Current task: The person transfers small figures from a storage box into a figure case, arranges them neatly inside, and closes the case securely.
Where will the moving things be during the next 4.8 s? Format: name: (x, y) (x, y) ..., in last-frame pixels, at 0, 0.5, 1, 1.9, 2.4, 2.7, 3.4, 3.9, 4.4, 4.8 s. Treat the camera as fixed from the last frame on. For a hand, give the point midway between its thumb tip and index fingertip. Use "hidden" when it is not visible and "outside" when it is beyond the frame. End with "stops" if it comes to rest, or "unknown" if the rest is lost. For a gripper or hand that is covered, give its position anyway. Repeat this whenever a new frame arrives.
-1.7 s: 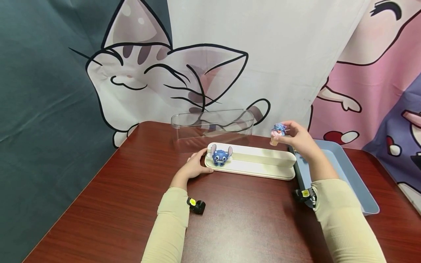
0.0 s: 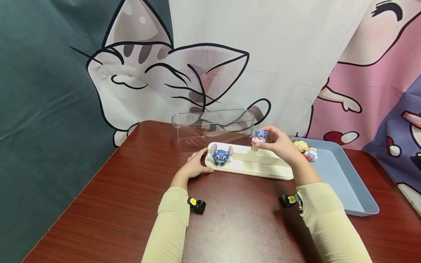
blue and pink ice cream figure: (259, 139) (254, 143) (249, 147) (243, 156) stops
right hand: (258, 139) (253, 143) (247, 147) (242, 158) (241, 159) (241, 160) (241, 158) (240, 158) (244, 153) (249, 150)

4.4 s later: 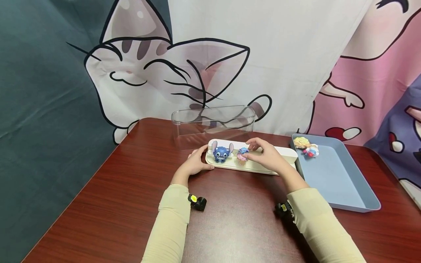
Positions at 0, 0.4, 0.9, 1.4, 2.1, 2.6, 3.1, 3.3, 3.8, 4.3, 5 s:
right hand: (245, 150) (250, 147) (258, 143) (267, 138) (281, 130) (286, 130) (291, 131) (294, 131) (299, 131) (307, 134) (316, 143)

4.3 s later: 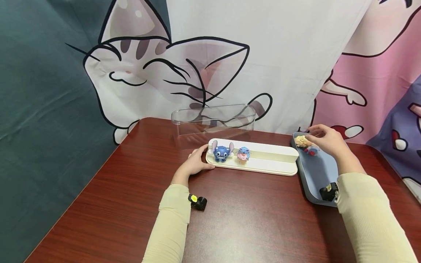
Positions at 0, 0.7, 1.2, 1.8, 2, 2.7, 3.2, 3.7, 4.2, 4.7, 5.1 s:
blue and white ice cream figure with red top: (312, 150) (312, 150) (311, 150) (312, 149) (313, 149) (317, 147) (320, 146) (321, 142) (322, 137) (318, 135) (314, 133)
right hand: (308, 133) (317, 141) (315, 147) (312, 152) (312, 152) unknown

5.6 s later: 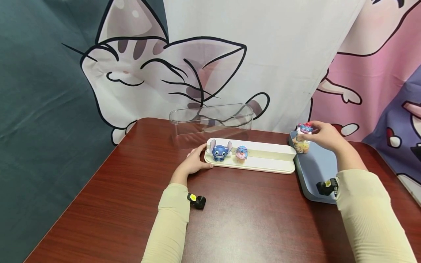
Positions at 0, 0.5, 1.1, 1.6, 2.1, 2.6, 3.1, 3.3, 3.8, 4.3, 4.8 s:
blue and white ice cream figure with red top: (305, 130) (300, 129) (293, 130) (289, 131) (284, 132) (277, 135) (273, 138) (271, 138) (269, 143) (265, 148) (263, 151)
right hand: (303, 132) (298, 133) (291, 133) (287, 134) (282, 135) (276, 138) (271, 141) (269, 142) (267, 146) (263, 151) (260, 154)

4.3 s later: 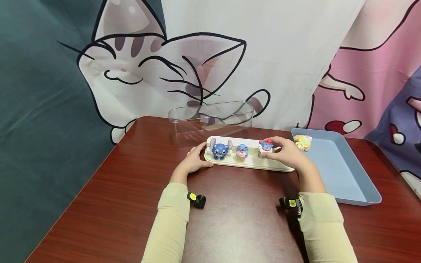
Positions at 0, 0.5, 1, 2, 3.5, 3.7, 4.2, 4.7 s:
right hand: (263, 149) (260, 153) (257, 155) (259, 155) (272, 145) (274, 142) (281, 138) (287, 135)

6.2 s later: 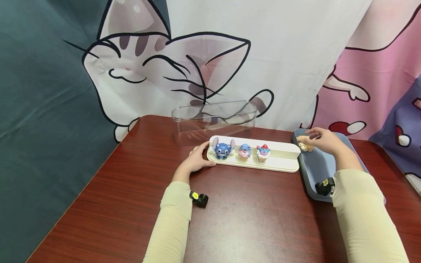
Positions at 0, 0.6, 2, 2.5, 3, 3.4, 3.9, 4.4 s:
yellow and white figure: (305, 143) (305, 142) (305, 140) (306, 141) (307, 143) (309, 145) (312, 143) (315, 138)
right hand: (304, 137) (308, 140) (310, 141) (312, 139) (310, 141) (310, 146) (312, 144) (313, 138)

